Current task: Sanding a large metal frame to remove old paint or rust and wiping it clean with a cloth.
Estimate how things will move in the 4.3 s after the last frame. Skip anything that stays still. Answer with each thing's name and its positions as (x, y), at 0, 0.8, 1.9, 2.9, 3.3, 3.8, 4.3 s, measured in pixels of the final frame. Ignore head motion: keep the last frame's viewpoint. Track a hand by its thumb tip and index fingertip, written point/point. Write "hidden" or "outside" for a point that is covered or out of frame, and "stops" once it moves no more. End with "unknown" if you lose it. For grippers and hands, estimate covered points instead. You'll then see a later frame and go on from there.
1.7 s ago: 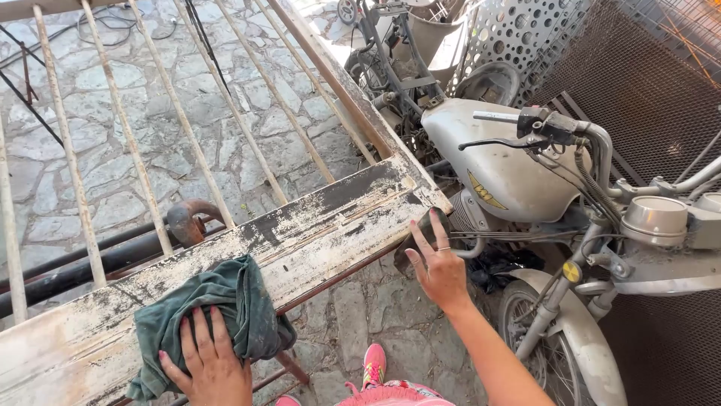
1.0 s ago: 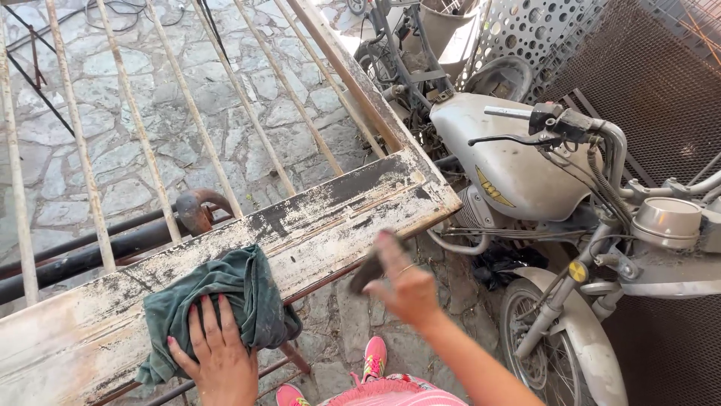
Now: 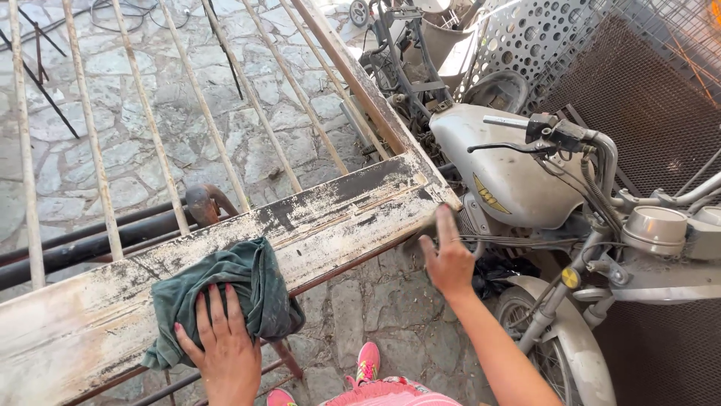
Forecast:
dark green cloth: (223, 297) (175, 319) (4, 402) (84, 365) (185, 321) (385, 225) (416, 213)
worn sandpaper sheet: (428, 237) (381, 265) (244, 329) (381, 259) (465, 219) (468, 208) (469, 224)
left hand: (253, 337)/(228, 288) (206, 373)/(175, 317) outside outside/(84, 348) (219, 360)/(214, 294) (413, 240)/(423, 215) (426, 238)/(447, 207)
right hand: (422, 238)/(440, 208) (367, 268)/(379, 239) (218, 351)/(212, 319) (378, 268)/(378, 242) (458, 225)/(462, 200) (468, 218)/(465, 198) (469, 217)/(464, 199)

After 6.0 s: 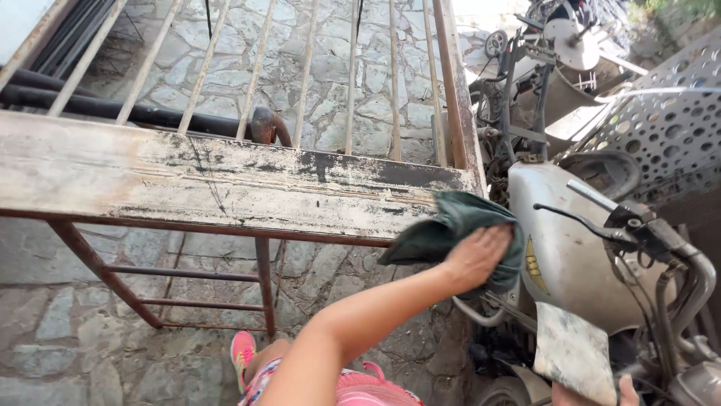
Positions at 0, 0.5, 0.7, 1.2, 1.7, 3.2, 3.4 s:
dark green cloth: (460, 235) (465, 232) (447, 240) (453, 250) (594, 185) (351, 201) (302, 182)
worn sandpaper sheet: (575, 352) (576, 369) (576, 377) (578, 404) outside (612, 391) (609, 387)
left hand: (485, 265)/(508, 235) (433, 247)/(441, 227) (413, 252)/(423, 234) (502, 343)/(490, 333) (590, 78)/(598, 90) (286, 81)/(268, 97) (289, 84)/(273, 106)

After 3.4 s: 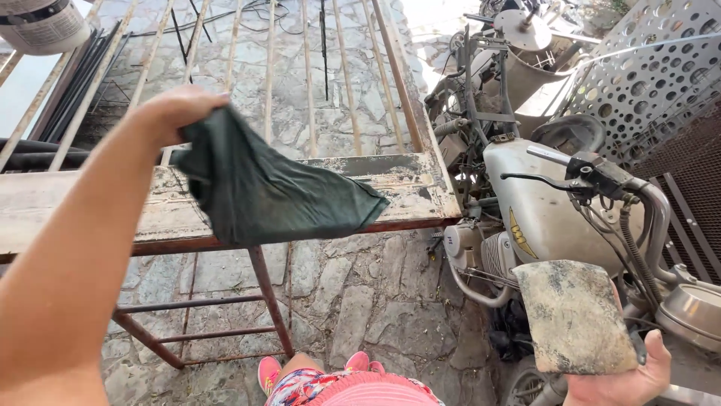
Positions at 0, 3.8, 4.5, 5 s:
dark green cloth: (265, 186) (342, 182) (411, 202) (152, 219)
worn sandpaper sheet: (575, 316) hidden (543, 322) (443, 282)
left hand: (235, 102)/(225, 123) (367, 213)/(370, 168) (453, 231)/(442, 191) (160, 223)/(154, 202)

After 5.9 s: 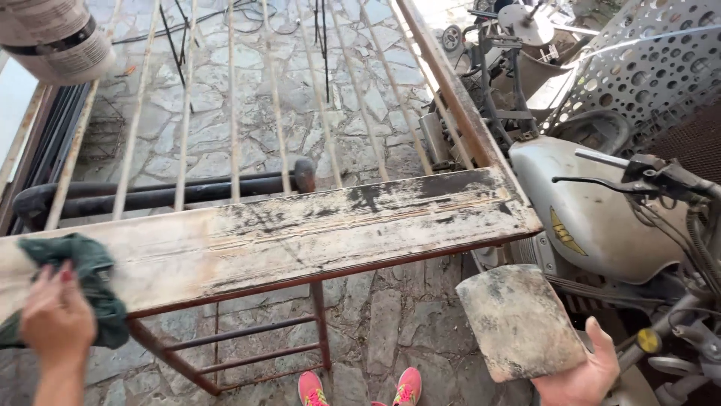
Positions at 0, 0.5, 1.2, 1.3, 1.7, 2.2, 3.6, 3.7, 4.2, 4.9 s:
dark green cloth: (77, 288) (323, 247) (501, 210) (500, 211) (395, 228) (368, 220) stops
worn sandpaper sheet: (520, 321) (607, 305) (642, 308) (642, 302) (632, 249) (534, 199) (547, 215) (547, 210) (550, 222) (560, 220)
left hand: (68, 273)/(69, 265) (346, 234)/(338, 225) (550, 230)/(531, 199) (542, 234)/(530, 204) (414, 249)/(399, 221) (383, 225)/(360, 210) (374, 217)/(354, 210) stops
right hand: (598, 320)/(549, 293) (683, 301)/(618, 281) (711, 310)/(662, 291) (714, 302)/(663, 284) (697, 246)/(653, 232) (527, 242)/(518, 204) (559, 278)/(526, 214) (558, 268)/(528, 208) (557, 275)/(537, 213) (587, 279)/(545, 225)

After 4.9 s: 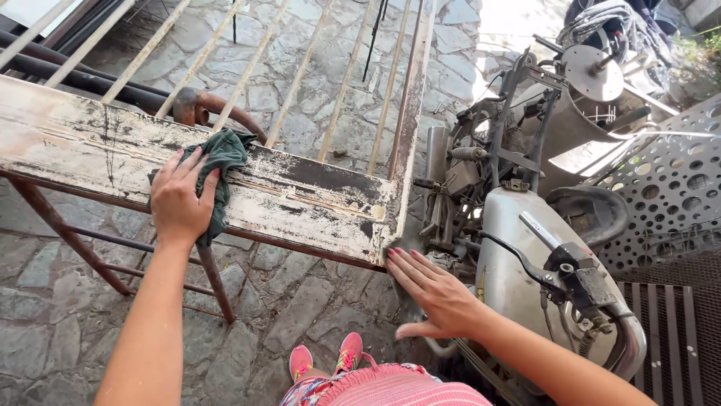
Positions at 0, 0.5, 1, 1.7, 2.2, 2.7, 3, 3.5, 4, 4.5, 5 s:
dark green cloth: (212, 175) (209, 175) (214, 177) (211, 177) (214, 173) (210, 175) (210, 176) (210, 178) (370, 234) (379, 243) (327, 254)
worn sandpaper sheet: (403, 259) (398, 252) (402, 253) hidden hidden hidden hidden hidden (413, 182) (417, 186) hidden
left hand: (215, 170)/(206, 157) (209, 156)/(198, 151) (209, 156)/(198, 148) (211, 157)/(198, 150) (211, 154)/(199, 149) (211, 156)/(200, 150) (211, 159)/(201, 154) (214, 162)/(202, 154) (401, 255)/(393, 233) (415, 266)/(405, 244) (324, 260)/(310, 234)
right hand: (392, 337)/(385, 258) (409, 329)/(387, 263) (406, 324)/(385, 273) (410, 325)/(390, 278) (403, 324)/(387, 273) (403, 319)/(389, 259) (408, 320)/(389, 265) (401, 276)/(387, 234) (395, 193)/(382, 173) (393, 193)/(381, 174) (387, 284)/(384, 244)

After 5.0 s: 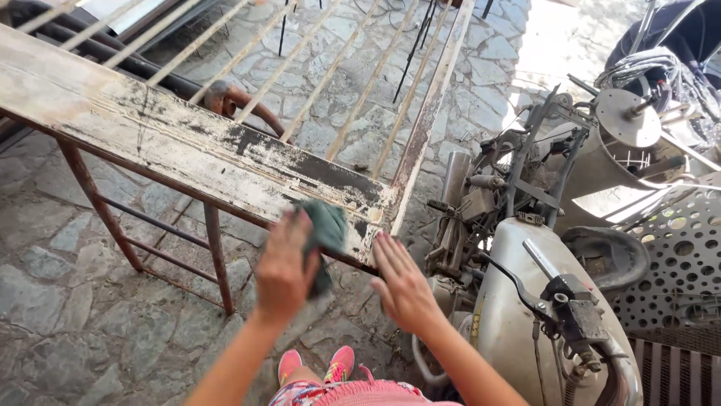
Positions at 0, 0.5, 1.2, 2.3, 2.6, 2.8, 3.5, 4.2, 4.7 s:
dark green cloth: (315, 239) (245, 169) (244, 166) (244, 170) (245, 167) (245, 169) (246, 168) (244, 166) (241, 164)
worn sandpaper sheet: hidden hidden hidden hidden hidden hidden hidden (402, 273) (416, 251)
left hand: (312, 245)/(301, 217) (240, 140)/(232, 139) (241, 139)/(232, 137) (242, 145)/(231, 141) (242, 144)/(231, 141) (242, 144)/(231, 141) (240, 141)/(232, 140) (241, 142)/(231, 140) (246, 140)/(219, 126)
right hand: (370, 279)/(374, 241) (387, 296)/(380, 256) (391, 297)/(381, 258) (385, 309)/(375, 264) (379, 319)/(370, 269) (381, 307)/(375, 260) (381, 323)/(365, 277) (401, 304)/(373, 281) (428, 239)/(439, 202)

